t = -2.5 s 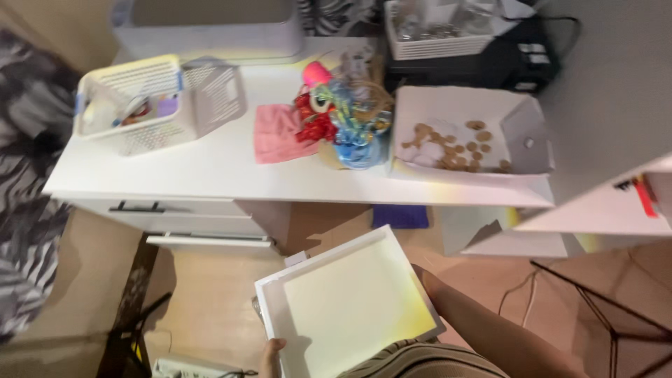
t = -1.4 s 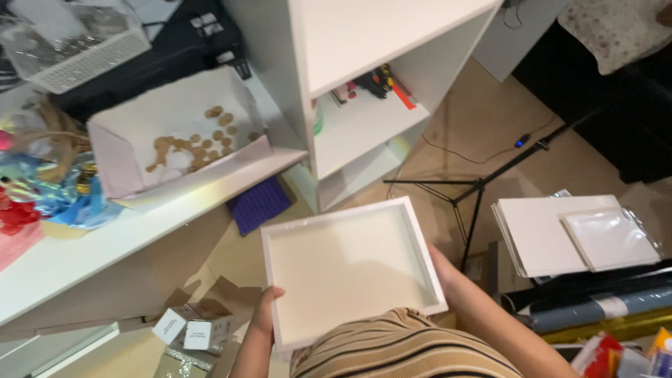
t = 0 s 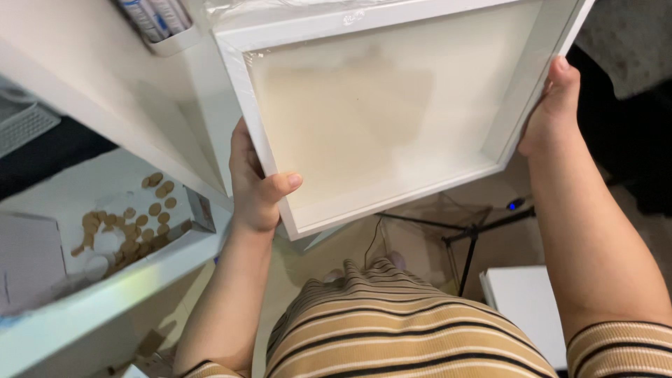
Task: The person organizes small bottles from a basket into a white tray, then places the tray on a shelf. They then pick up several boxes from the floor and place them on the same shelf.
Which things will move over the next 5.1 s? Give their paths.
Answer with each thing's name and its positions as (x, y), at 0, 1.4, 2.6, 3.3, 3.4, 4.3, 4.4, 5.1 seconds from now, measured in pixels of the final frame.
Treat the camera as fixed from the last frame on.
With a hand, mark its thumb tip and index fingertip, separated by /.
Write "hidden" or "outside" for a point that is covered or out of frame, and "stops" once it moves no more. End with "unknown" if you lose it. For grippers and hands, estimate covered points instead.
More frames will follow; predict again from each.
stack of white box frames with black backs: (394, 110) (360, 70) (327, 57) (393, 73) (386, 72) (392, 89) (395, 91) (385, 84)
left hand: (297, 181)/(273, 121) (379, 112)/(282, 133) (330, 115)/(223, 100) (393, 130)/(377, 94) (395, 140)/(404, 113) (317, 151)/(295, 122) (319, 146)/(301, 116) (298, 163)/(288, 135)
right hand: (557, 72)/(518, 54) (423, 116)/(381, 136) (399, 102)/(393, 114) outside/(428, 34) (494, 23)/(426, 53) (502, 83)/(434, 71) (493, 95)/(452, 77) (454, 187)/(465, 125)

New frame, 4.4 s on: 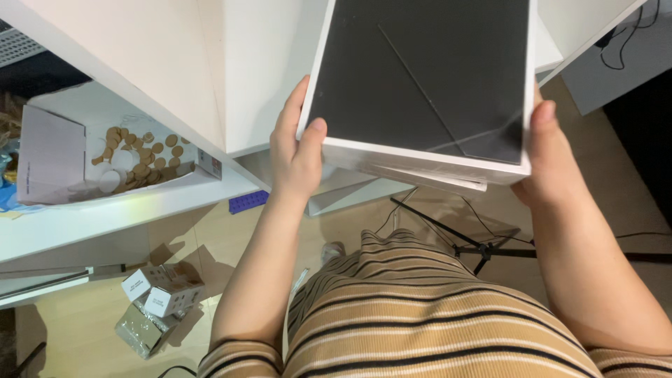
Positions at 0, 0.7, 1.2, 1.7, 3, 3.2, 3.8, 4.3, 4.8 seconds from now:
stack of white box frames with black backs: (420, 79) (409, 68) (389, 40) outside outside outside outside outside outside
left hand: (317, 125)/(307, 85) (283, 140)/(290, 103) (345, 101)/(295, 73) (352, 71)/(329, 20) (337, 37)/outside (332, 61)/(325, 29) (305, 57)/(274, 31) (310, 69)/(283, 24) (355, 26)/(369, 2)
right hand: (538, 114)/(499, 75) (461, 208)/(491, 142) (410, 157)/(440, 95) (438, 116)/(441, 84) outside outside (491, 13)/outside (492, 33)/outside (464, 5)/outside

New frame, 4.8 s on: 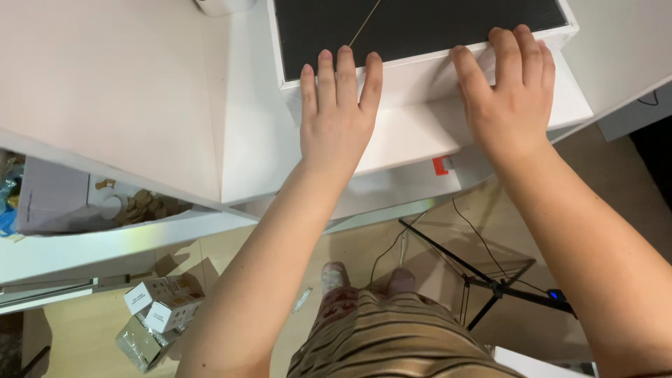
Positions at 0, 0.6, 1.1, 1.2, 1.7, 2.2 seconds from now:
stack of white box frames with black backs: (420, 31) outside outside outside outside outside
left hand: (357, 83)/(372, 61) outside outside outside outside outside
right hand: (478, 64)/(464, 51) outside outside outside outside outside

